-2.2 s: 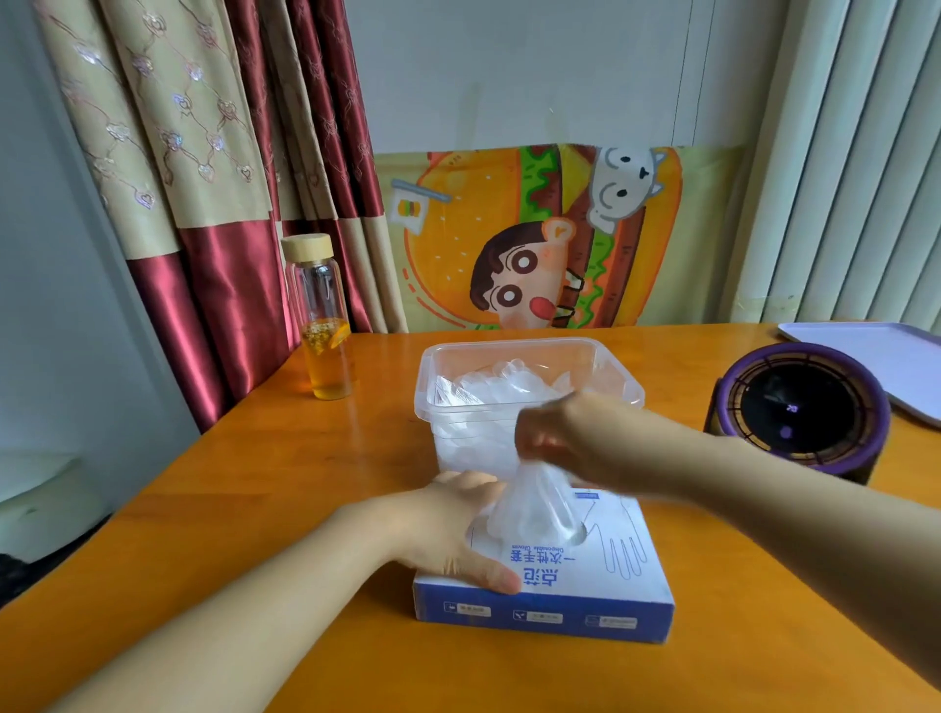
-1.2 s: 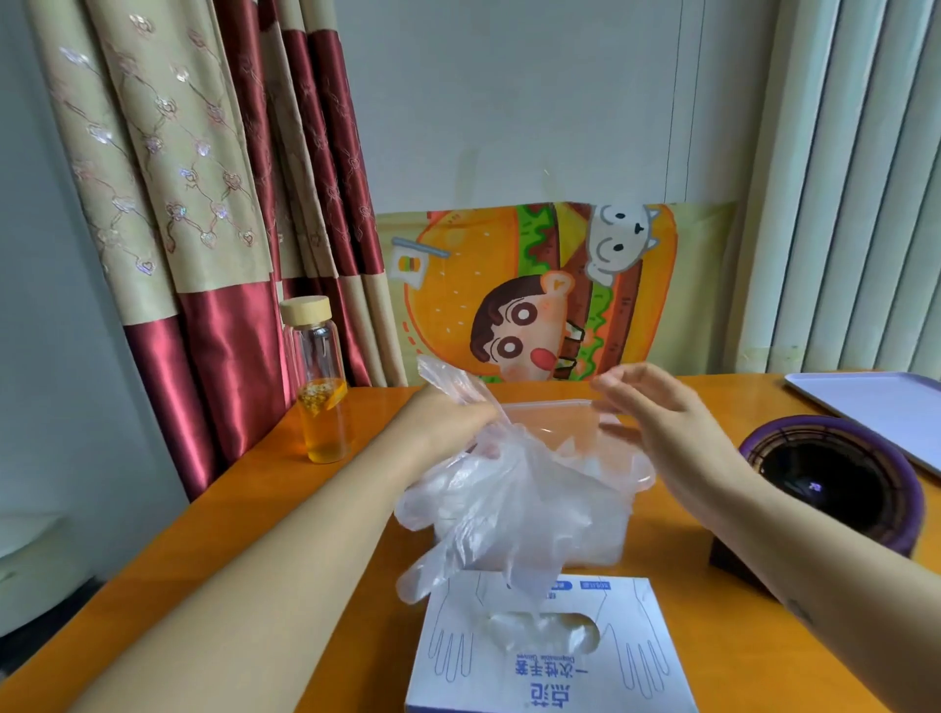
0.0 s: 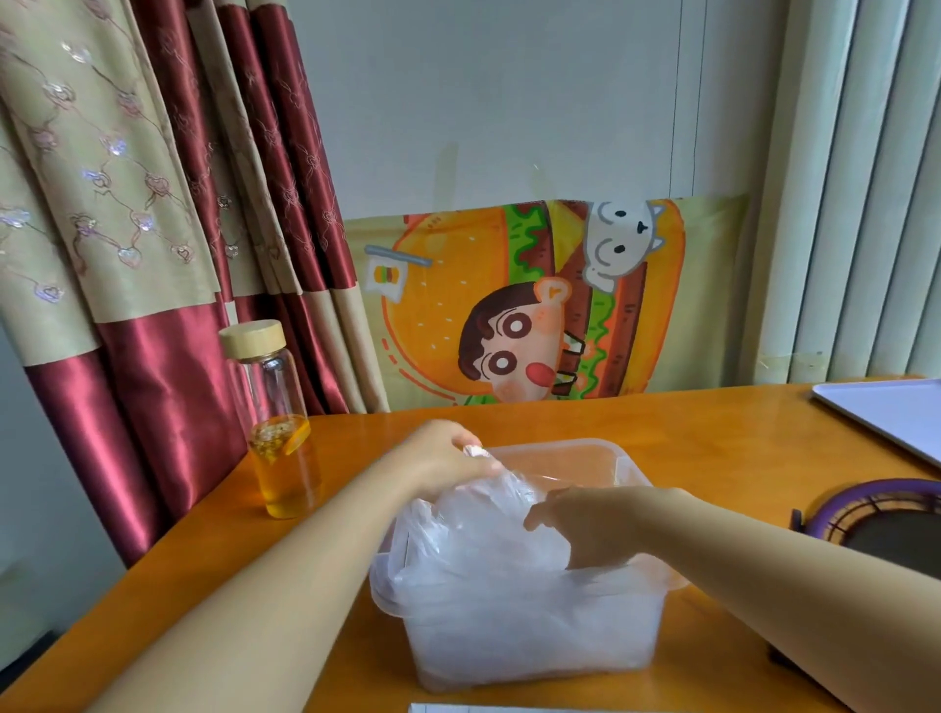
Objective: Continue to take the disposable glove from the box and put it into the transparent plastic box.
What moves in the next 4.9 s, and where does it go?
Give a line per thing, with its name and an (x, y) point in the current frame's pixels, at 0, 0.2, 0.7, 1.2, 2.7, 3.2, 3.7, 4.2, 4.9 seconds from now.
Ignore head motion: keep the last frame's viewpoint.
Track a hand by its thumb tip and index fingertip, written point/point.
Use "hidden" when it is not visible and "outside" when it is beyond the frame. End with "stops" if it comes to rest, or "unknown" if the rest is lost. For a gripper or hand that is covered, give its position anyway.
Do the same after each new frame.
clear disposable glove: (478, 537) (474, 542) (507, 543) (511, 548) (506, 551) (507, 546) (507, 546) (507, 546) hidden
left hand: (503, 462)/(488, 448) (527, 443)/(540, 419) (459, 582)/(456, 591) (460, 522)/(442, 547) (430, 565)/(427, 526) (427, 533)/(448, 491) outside outside (521, 627)/(517, 605)
right hand: (550, 576)/(516, 511) (553, 586)/(515, 514) (564, 580)/(527, 534) (544, 556)/(531, 507) (549, 546)/(548, 522) (554, 551)/(528, 503) outside outside (528, 611)/(521, 663)

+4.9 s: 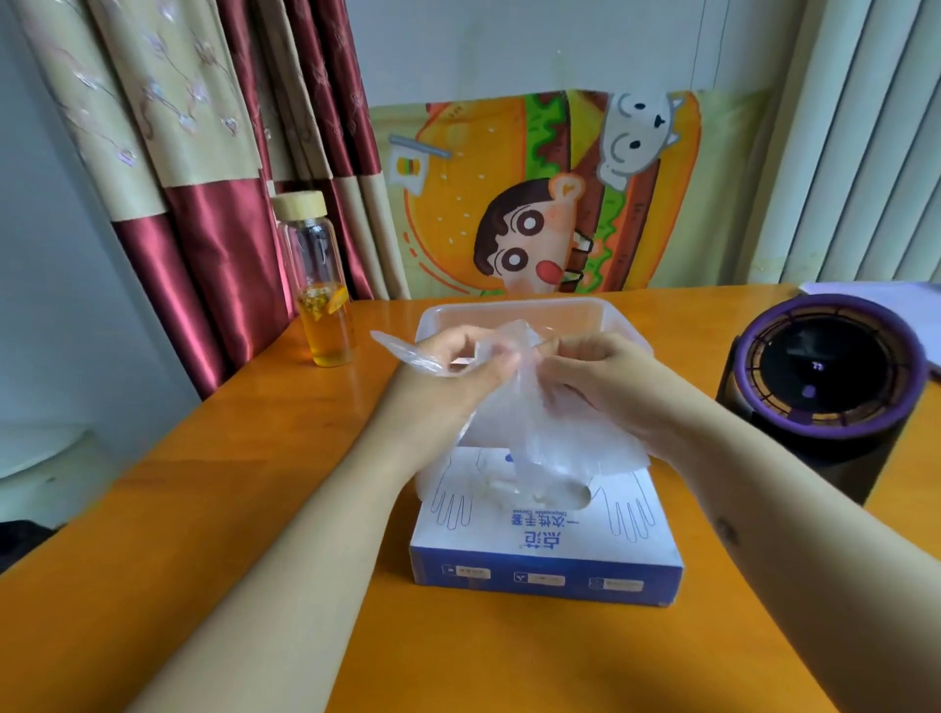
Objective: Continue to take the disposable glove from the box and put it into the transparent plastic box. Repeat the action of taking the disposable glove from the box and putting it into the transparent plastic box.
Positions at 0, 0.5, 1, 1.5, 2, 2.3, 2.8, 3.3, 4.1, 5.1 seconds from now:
clear disposable glove: (526, 412) (473, 349) (517, 332) (519, 350) (520, 371) (515, 365) (511, 361) (512, 350) (512, 350) hidden
clear disposable glove: hidden hidden hidden hidden hidden hidden hidden (530, 491) (535, 480) (503, 350)
left hand: (520, 355)/(518, 345) (480, 260)/(470, 264) (472, 293)/(468, 289) (529, 351)/(532, 336) (487, 388)/(504, 392) (496, 390)/(530, 390) (482, 337)/(478, 337) (488, 434)/(505, 413) (494, 541)/(519, 458) (491, 282)/(490, 296)
right hand: (525, 353)/(518, 389) (482, 380)/(461, 341) (569, 311)/(564, 295) (555, 361)/(564, 326) (563, 403)/(555, 380) (542, 377)/(525, 363) (564, 388)/(545, 356) (538, 439)/(504, 432) (519, 440)/(511, 449) (555, 234)/(564, 258)

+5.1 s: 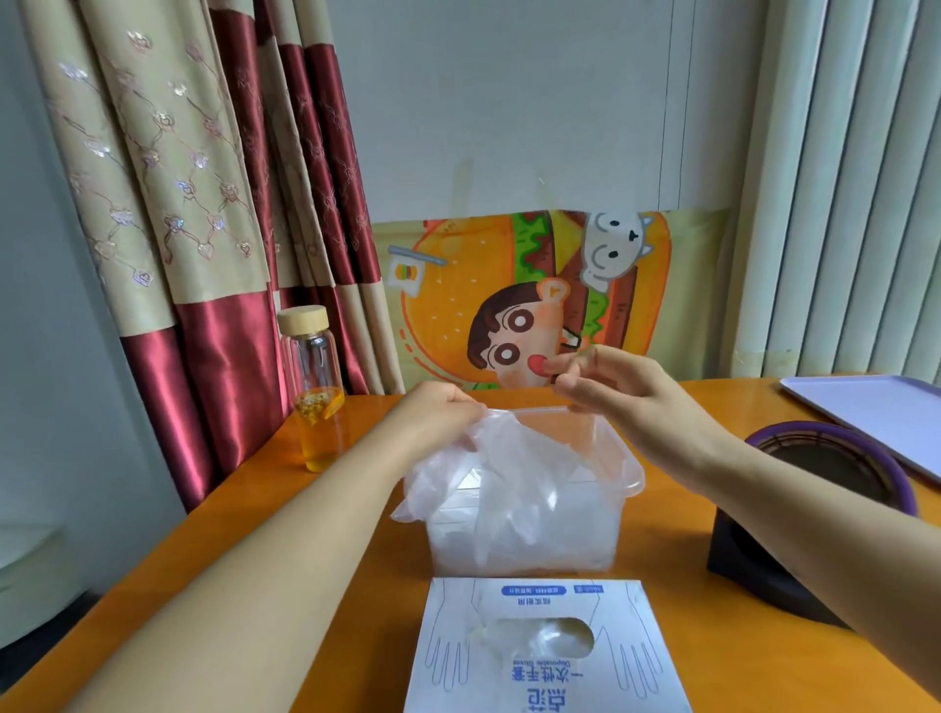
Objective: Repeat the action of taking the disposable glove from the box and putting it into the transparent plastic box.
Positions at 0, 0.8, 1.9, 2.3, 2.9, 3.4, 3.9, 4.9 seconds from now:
clear disposable glove: (500, 478) (503, 441) (501, 474) (501, 474) (501, 474) hidden hidden hidden
clear disposable glove: hidden hidden (527, 638) (526, 641) (540, 548) (513, 477) (495, 470) (517, 475)
left hand: (487, 408)/(486, 420) (470, 374)/(471, 361) (479, 423)/(474, 428) (504, 641)/(522, 570) (527, 694)/(542, 590) (507, 414)/(515, 420) (494, 401)/(497, 404) (514, 485)/(514, 472)
right hand: (548, 380)/(556, 399) (555, 424)/(545, 392) (522, 445)/(514, 427) (539, 640)/(506, 631) (537, 456)/(525, 463) (555, 452)/(535, 456) (507, 447)/(486, 441) (536, 472)/(524, 466)

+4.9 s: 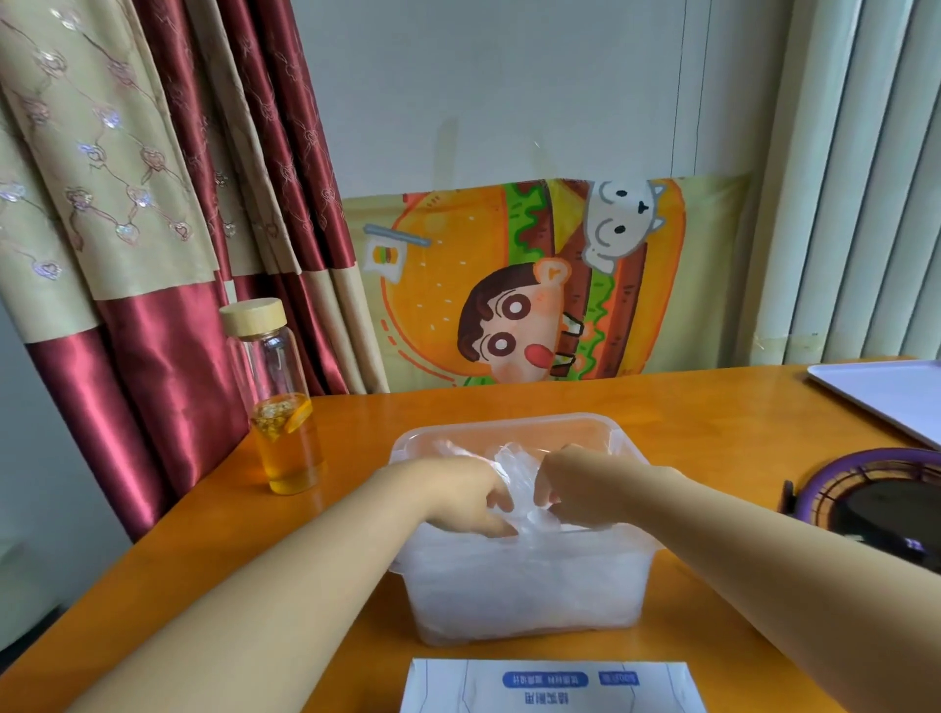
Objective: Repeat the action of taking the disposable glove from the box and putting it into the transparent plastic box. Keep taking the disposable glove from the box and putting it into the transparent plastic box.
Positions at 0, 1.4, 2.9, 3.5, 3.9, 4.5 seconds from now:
clear disposable glove: (518, 507) (507, 542) hidden hidden hidden hidden
clear disposable glove: hidden outside (521, 610) (489, 509) (524, 501) (528, 503)
left hand: (513, 524)/(513, 501) outside/(528, 692) (534, 486)/(528, 477) (518, 424)/(511, 437) (526, 439)/(540, 400) (494, 533)/(512, 531)
right hand: (540, 502)/(525, 491) outside (545, 521)/(535, 530) (524, 462)/(510, 441) (585, 449)/(570, 403) (562, 505)/(582, 469)

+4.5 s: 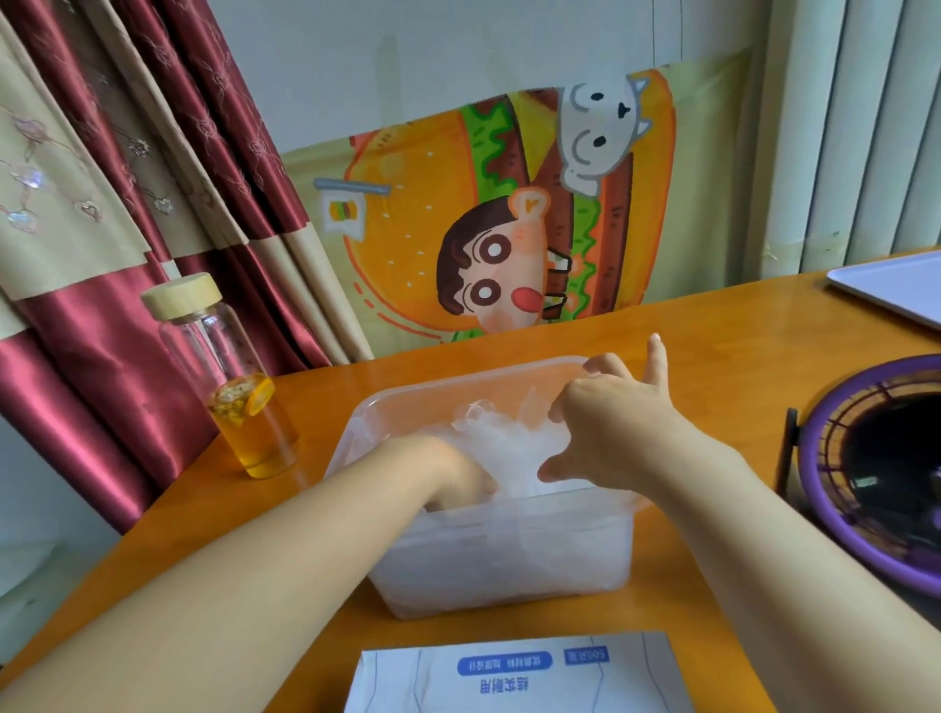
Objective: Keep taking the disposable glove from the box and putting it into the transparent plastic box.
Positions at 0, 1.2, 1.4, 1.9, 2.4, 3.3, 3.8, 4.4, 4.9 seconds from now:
blue and white glove box: (518, 678) (518, 678) (518, 678) (603, 648) (606, 652) (606, 652) (606, 652) (606, 652) (620, 681)
clear disposable glove: (500, 463) (445, 512) (445, 512) hidden hidden hidden hidden hidden hidden
clear disposable glove: hidden outside outside (483, 500) (497, 483) (466, 420) (464, 468) (498, 457) (459, 489)
left hand: (465, 500)/(491, 493) outside/(480, 665) outside/(478, 652) outside/(497, 609) (503, 669)/(488, 542) (445, 379)/(448, 389) (479, 375)/(496, 334) (458, 488)/(470, 477) outside/(539, 623)
right hand: (530, 464)/(556, 420) outside (429, 678)/(430, 696) (499, 383)/(504, 403) (502, 373)/(499, 395) (495, 412)/(496, 356) (516, 475)/(556, 430) (529, 468)/(551, 436) (603, 711)/(544, 660)

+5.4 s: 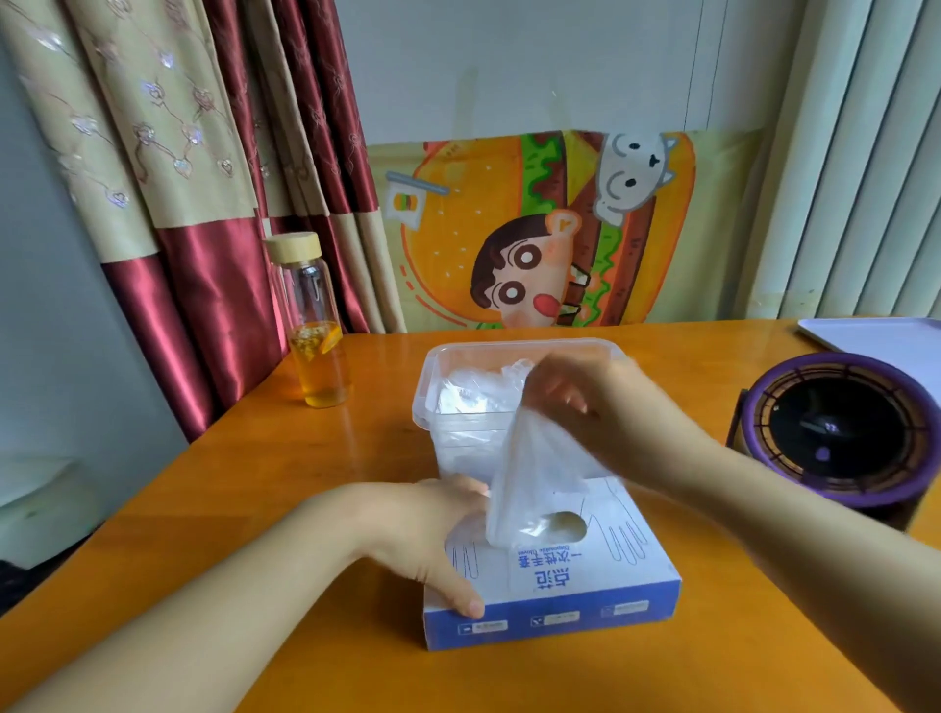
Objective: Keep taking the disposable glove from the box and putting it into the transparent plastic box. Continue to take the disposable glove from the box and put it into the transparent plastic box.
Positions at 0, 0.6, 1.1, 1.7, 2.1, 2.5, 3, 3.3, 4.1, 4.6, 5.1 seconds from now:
clear disposable glove: (532, 470) (475, 373) (506, 353) (538, 392) (529, 398) (511, 410) (511, 410) (511, 410) hidden hidden hidden
clear disposable glove: hidden (515, 533) (515, 533) (515, 533) (515, 533) (515, 533) (512, 530) (529, 478) (527, 378) (512, 376) (532, 401)
left hand: (493, 610)/(520, 508) (521, 366)/(524, 340) (515, 342)/(513, 344) (537, 377)/(555, 365) (490, 429)/(493, 429) (513, 404)/(535, 386) (511, 570)/(508, 483) (521, 576)/(524, 480) (498, 326)/(496, 340) (441, 331)/(425, 293) (505, 414)/(542, 406)
right hand: (530, 390)/(519, 397) (527, 368)/(522, 391) (535, 350)/(516, 322) (564, 416)/(561, 377) (579, 412)/(585, 399) (543, 438)/(516, 437) (521, 529)/(515, 538) (520, 404)/(514, 412) (575, 292)/(568, 317) (579, 388)/(568, 348) (547, 404)/(540, 361)

